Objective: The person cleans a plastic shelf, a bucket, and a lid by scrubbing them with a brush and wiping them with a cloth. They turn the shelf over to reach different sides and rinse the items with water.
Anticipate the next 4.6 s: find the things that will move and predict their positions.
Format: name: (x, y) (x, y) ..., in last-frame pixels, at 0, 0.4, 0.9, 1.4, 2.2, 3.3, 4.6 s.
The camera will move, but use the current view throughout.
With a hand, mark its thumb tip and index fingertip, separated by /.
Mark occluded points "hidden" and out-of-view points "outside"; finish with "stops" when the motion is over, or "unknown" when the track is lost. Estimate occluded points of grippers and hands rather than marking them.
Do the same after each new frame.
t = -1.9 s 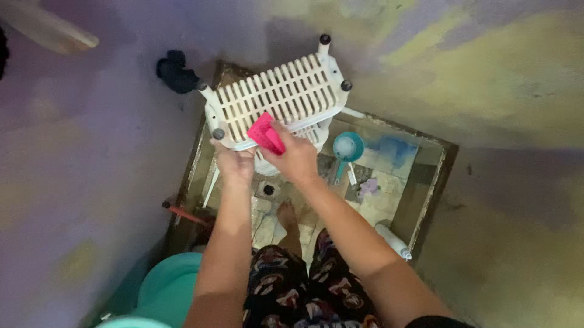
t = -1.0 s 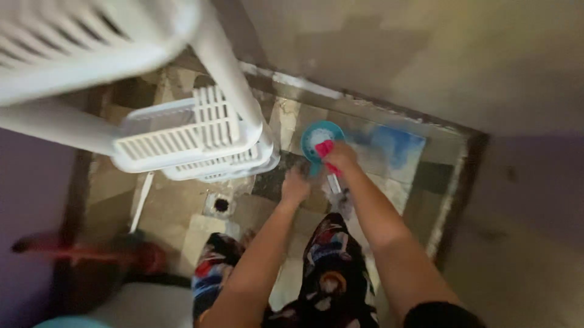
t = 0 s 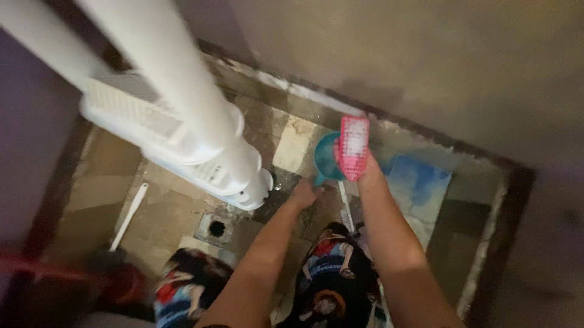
white plastic shelf: (169, 123) (173, 69) (193, 40) (197, 47) (185, 48) (189, 59) (202, 106)
pink scrub brush: (353, 146) outside (198, 60) (199, 66) (261, 67) (222, 53) (212, 15)
left hand: (324, 187)/(317, 175) (106, 64)/(148, 37) (164, 85)/(185, 60) (165, 86)/(183, 64) (146, 94)/(168, 73) (117, 107)/(150, 98) (235, 104)/(236, 90)
right hand: (357, 134)/(343, 137) outside (177, 60)/(213, 52) (188, 66)/(221, 66) (250, 83)/(271, 87) (211, 32)/(232, 49) (193, 44)/(238, 60)

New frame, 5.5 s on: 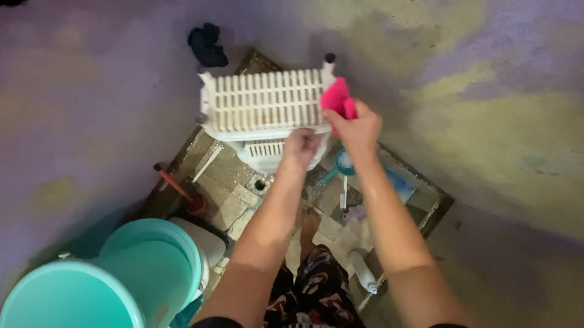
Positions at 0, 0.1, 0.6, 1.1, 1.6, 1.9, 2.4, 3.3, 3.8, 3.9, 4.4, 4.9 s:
white plastic shelf: (266, 109) (274, 110) (301, 125) (317, 114) (335, 102) (353, 100) (348, 105) (314, 150) (325, 154) (322, 149) (321, 148) (317, 147)
pink scrub brush: (338, 102) (343, 100) (364, 106) (380, 97) (320, 150) (328, 131) (324, 149) (293, 111) (263, 142) (263, 139) (258, 144) (269, 131)
left hand: (309, 129)/(311, 124) (317, 131)/(317, 125) (312, 152)/(311, 142) (282, 163)/(291, 147) (279, 138)/(307, 136) (297, 128)/(320, 129) (296, 124)/(312, 122) (248, 144)/(262, 139) (264, 149)/(274, 144) (271, 149)/(277, 143) (253, 157)/(261, 145) (240, 154)/(254, 144)
right hand: (323, 111)/(340, 101) (327, 111)/(348, 112) (352, 111)/(366, 116) (369, 102)/(381, 109) (313, 153)/(324, 161) (316, 141)/(330, 150) (319, 158)/(327, 155) (289, 121)/(296, 120) (257, 152)/(275, 144) (252, 145)/(255, 143) (242, 156)/(246, 148) (262, 131)/(279, 135)

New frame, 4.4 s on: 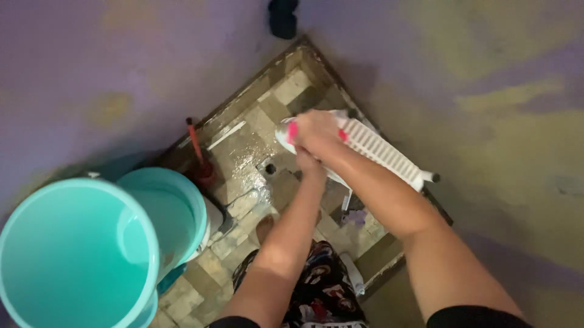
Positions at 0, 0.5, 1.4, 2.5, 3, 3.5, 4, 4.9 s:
white plastic shelf: (360, 153) (358, 151) (349, 157) (375, 117) (366, 90) (356, 104) (334, 114) (344, 138)
pink scrub brush: (315, 133) (337, 124) (355, 98) (355, 91) (351, 136) (368, 167) (365, 182) (391, 220)
left hand: (295, 145)/(306, 136) (286, 139)/(301, 132) (282, 153)/(298, 145) (313, 115)/(323, 109) (304, 116)/(317, 112) (340, 171)/(344, 157) (332, 150)/(341, 137) (358, 143)/(362, 141)
right hand: (297, 141)/(301, 134) (330, 121)/(343, 129) (340, 99)/(353, 101) (338, 102)/(351, 105) (335, 138)/(347, 145) (355, 169)/(364, 165) (358, 186)/(364, 182) (352, 217)/(355, 218)

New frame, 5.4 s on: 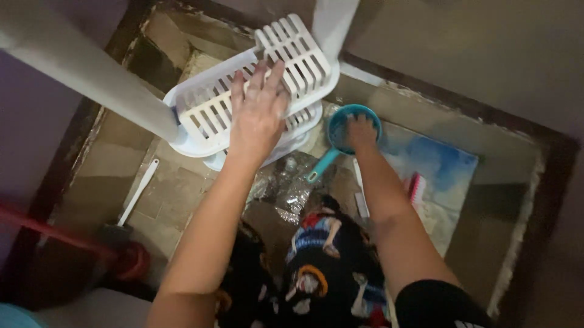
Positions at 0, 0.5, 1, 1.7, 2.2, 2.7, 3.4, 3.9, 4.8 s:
white plastic shelf: (246, 100) (241, 88) (231, 56) (255, 9) outside (244, 8) (257, 6) (308, 16) (294, 26)
light purple cloth: (356, 130) (350, 135) (351, 134) (373, 40) (279, 47) (281, 47) (229, 113) (261, 118) (203, 132)
left hand: (277, 101)/(278, 98) (279, 118)/(281, 98) (290, 129)/(282, 105) (189, 103)/(212, 75) (192, 109)/(212, 80) (203, 119)/(220, 98) (222, 124)/(254, 111) (233, 104)/(268, 99) (216, 108)/(256, 100)
right hand: (351, 120)/(353, 118) (341, 133)/(344, 133) (359, 130)/(351, 121) (347, 70)/(360, 53) (286, 54)/(308, 24) (285, 51)/(303, 22) (233, 129)/(240, 111) (265, 133)/(257, 108) (217, 127)/(211, 119)

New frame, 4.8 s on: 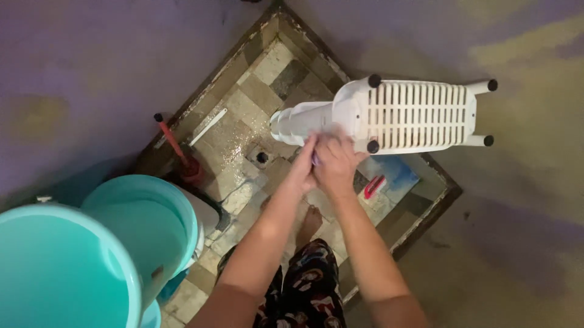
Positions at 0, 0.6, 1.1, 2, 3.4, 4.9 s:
white plastic shelf: (392, 117) (383, 84) (320, 61) (311, 57) (344, 63) (368, 75)
light purple cloth: (319, 153) (351, 157) (352, 121) (369, 119) (377, 125) (386, 146)
left hand: (312, 131)/(329, 130) (325, 96)/(312, 79) (316, 105)/(299, 88) (328, 115)/(297, 96) (323, 123)/(328, 105) (344, 111)/(348, 97)
right hand: (319, 148)/(319, 143) (353, 146)/(363, 144) (352, 123)/(360, 115) (362, 120)/(373, 109) (380, 129)/(380, 128) (389, 146)/(394, 138)

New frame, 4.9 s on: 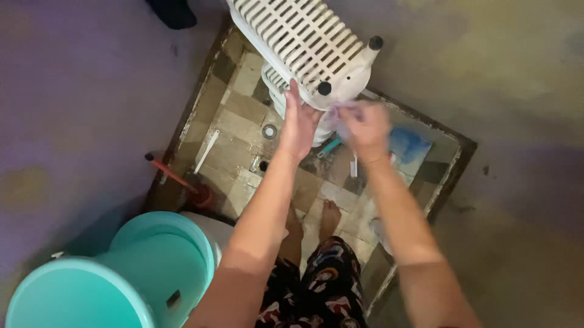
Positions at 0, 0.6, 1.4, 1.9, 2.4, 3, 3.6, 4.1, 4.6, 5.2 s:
white plastic shelf: (301, 50) (292, 48) (298, 50) (303, 50) (292, 63) (271, 55) (279, 65) (281, 62) (257, 45) (256, 47)
light purple cloth: (340, 117) (327, 121) (324, 101) (316, 114) (239, 58) (203, 83) (213, 51) (227, 103) (266, 82) (259, 70)
left hand: (284, 92)/(294, 78) (286, 91)/(305, 74) (326, 116)/(312, 98) (317, 113)/(307, 104) (223, 47)/(241, 41) (200, 79)/(205, 81) (222, 57)/(203, 23) (219, 89)/(229, 88) (231, 83)/(229, 76) (200, 81)/(187, 77)
right hand: (345, 116)/(344, 106) (330, 121)/(330, 107) (341, 82)/(335, 105) (336, 100)/(335, 113) (326, 115)/(328, 131) (256, 31)/(273, 13) (267, 36)/(280, 27) (268, 26)/(282, 23) (254, 49)/(255, 39) (251, 64)/(251, 60)

